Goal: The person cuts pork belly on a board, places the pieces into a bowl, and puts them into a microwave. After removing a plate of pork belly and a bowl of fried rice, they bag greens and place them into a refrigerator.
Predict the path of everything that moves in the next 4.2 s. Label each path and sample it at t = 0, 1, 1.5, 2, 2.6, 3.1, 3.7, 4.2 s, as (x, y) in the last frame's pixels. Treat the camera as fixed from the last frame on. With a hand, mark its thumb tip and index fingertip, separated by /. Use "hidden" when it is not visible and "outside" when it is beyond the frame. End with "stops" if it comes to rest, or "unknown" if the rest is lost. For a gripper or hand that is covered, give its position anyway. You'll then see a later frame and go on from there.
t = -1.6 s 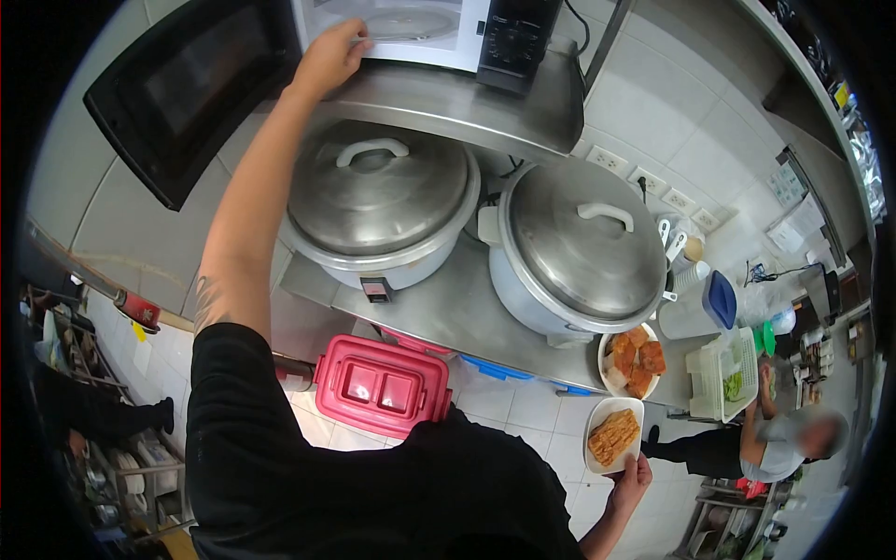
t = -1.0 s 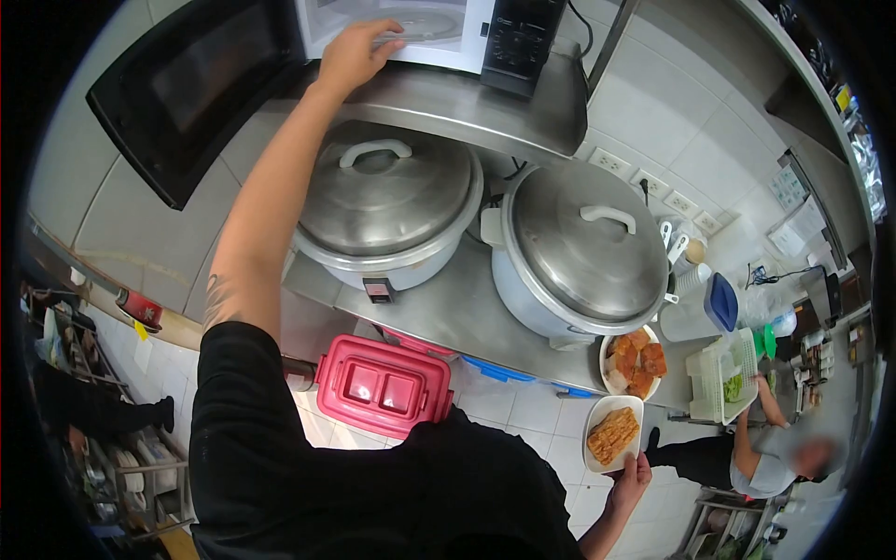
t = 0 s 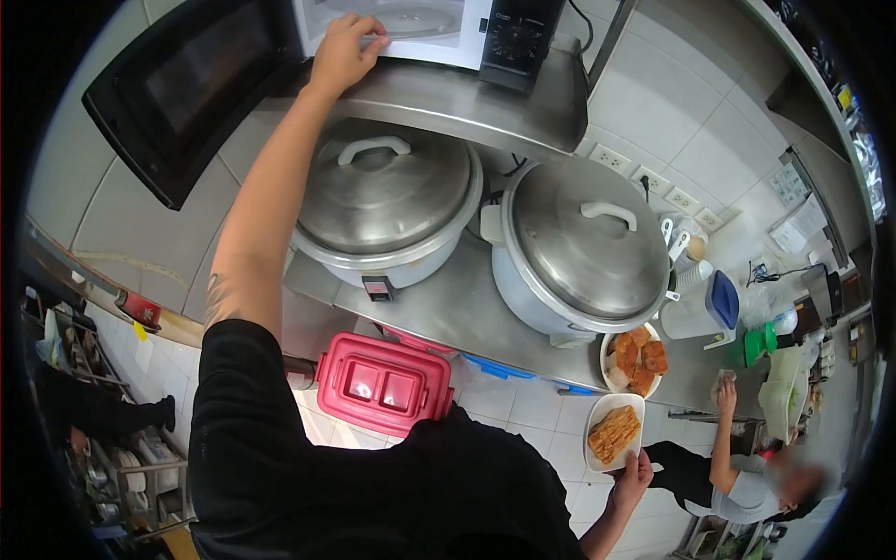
left hand: (385, 40)/(381, 32) (387, 42)/(382, 31) (386, 38)/(379, 31) (400, 38)/(392, 30) (411, 39)/(398, 30) (401, 36)/(396, 31) (372, 34)/(369, 27) (344, 40)/(348, 23)

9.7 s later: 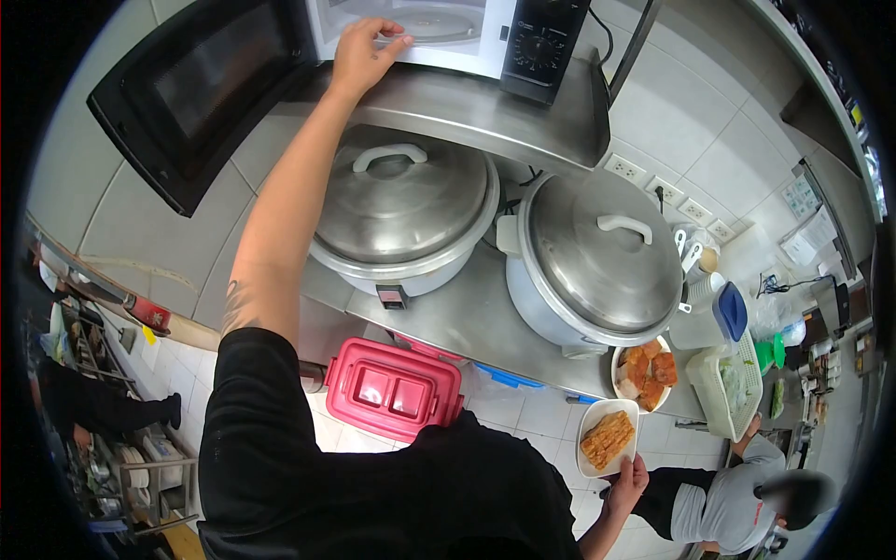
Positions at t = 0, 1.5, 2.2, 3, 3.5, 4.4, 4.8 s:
small white bowl of sliced pork belly: (608, 438) (606, 439) (559, 382) (384, 2) outside (414, 9) (368, 10)
left hand: (410, 42)/(399, 34) (367, 17)/(365, 16) (307, 236)/(314, 229) (299, 404)/(302, 400) (296, 406)/(297, 402) (201, 324)/(187, 305) (180, 175)/(170, 165)
right hand: (628, 456)/(623, 448) (626, 459)/(622, 450) (613, 374)/(599, 368) (427, 4)/(426, 7) outside/(456, 1) (444, 1)/(448, 4) (469, 329)/(443, 280)

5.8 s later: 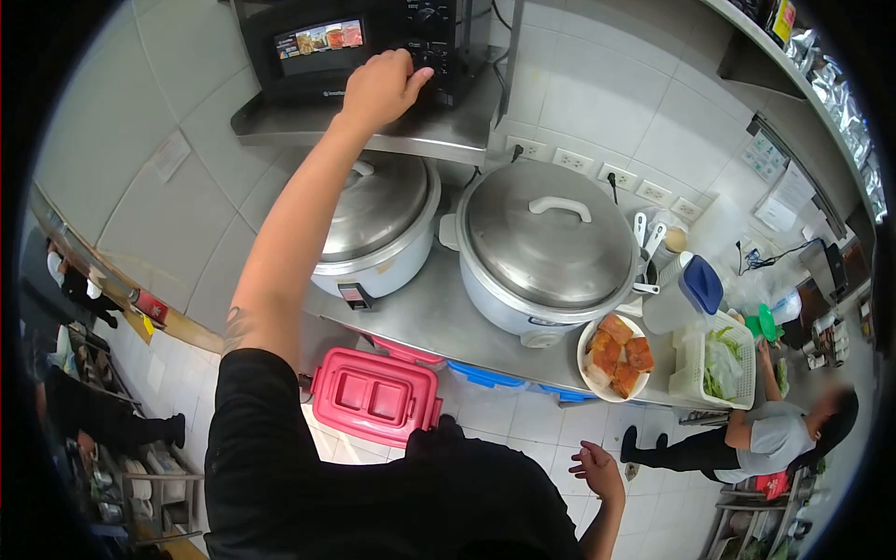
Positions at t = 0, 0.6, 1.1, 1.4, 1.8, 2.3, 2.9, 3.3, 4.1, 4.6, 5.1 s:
white plate of pork belly slabs: (616, 357) (616, 357) (616, 357) (616, 357) (613, 357) (609, 364) (591, 412) (375, 457) (140, 430) (121, 368) (113, 301)
left hand: (427, 71)/(403, 72) (422, 72)/(409, 67) (421, 68)/(412, 60) (415, 179)/(412, 169) (412, 543)/(411, 544) outside outside outside outside (138, 466)/(141, 467) (153, 414)/(159, 419)
right hand: (583, 451)/(581, 444) (560, 448)/(558, 441) (555, 446)/(557, 440) (608, 417)/(602, 415) (634, 382)/(632, 380) (622, 396)/(626, 386) (592, 451)/(600, 436) (407, 506)/(408, 479) (137, 424)/(137, 417) (116, 365)/(119, 359) (109, 294)/(112, 291)

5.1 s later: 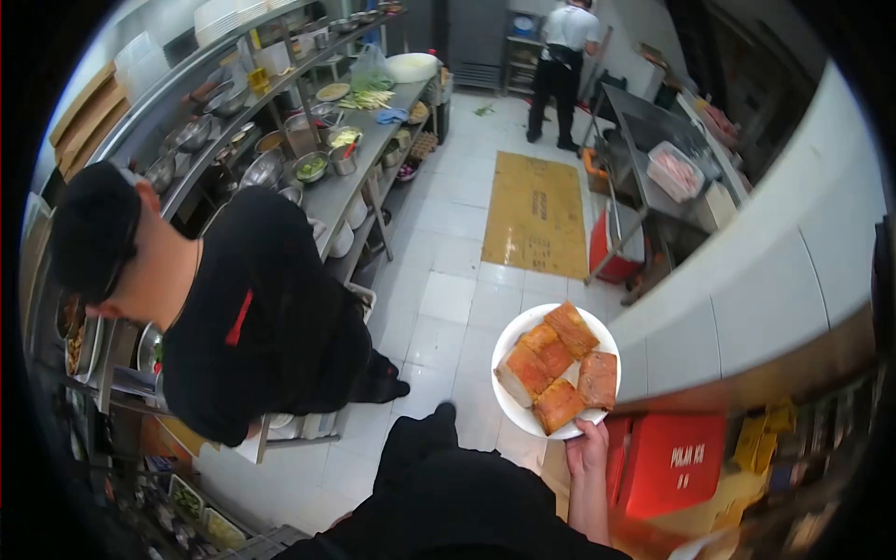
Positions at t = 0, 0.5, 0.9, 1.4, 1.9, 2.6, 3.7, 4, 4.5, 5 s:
white plate of pork belly slabs: (556, 371) (551, 202) (481, 123) (419, 91) (386, 92) (373, 117) stops
white bowl of fried rice: (332, 92) (332, 92) (332, 92) (332, 92) (332, 92) (332, 92) (337, 104) (334, 101) (360, 84) (393, 120)
left hand: (370, 494)/(367, 498) (411, 359)/(410, 366) (416, 280)/(416, 287) (399, 118)/(390, 111) (413, 110)/(400, 108) (440, 141)/(429, 146) (477, 125)/(474, 130) (487, 124)/(485, 130) (539, 162)/(540, 171) (556, 212)/(559, 224)
right hand: (578, 421)/(584, 399) (578, 225)/(576, 220) (511, 129)/(508, 128) (443, 87)/(439, 91) (407, 85)/(402, 90) (390, 110)/(384, 114) (342, 107)/(337, 110) (341, 105)/(338, 107) (375, 81)/(373, 85) (404, 107)/(402, 114)

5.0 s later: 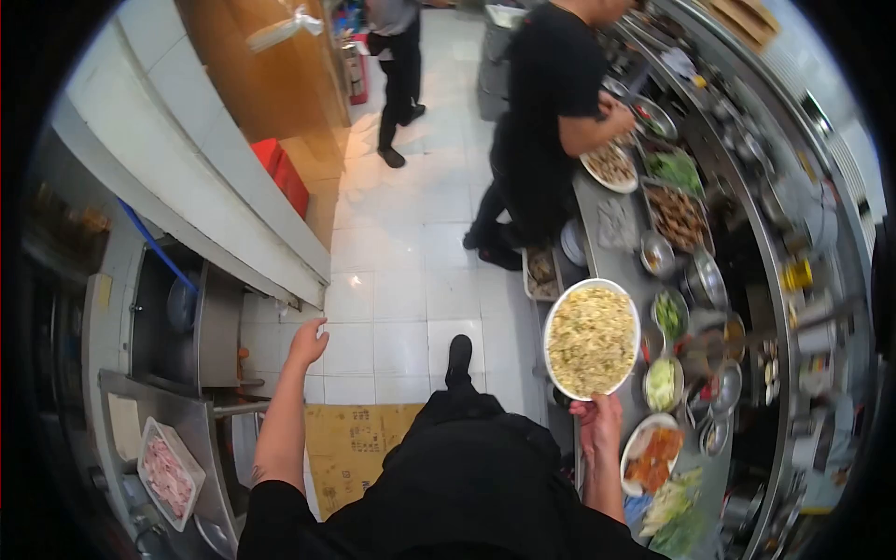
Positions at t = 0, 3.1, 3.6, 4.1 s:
white bowl of fried rice: (591, 339) outside outside outside
right hand: (597, 392)/(592, 381) outside outside outside

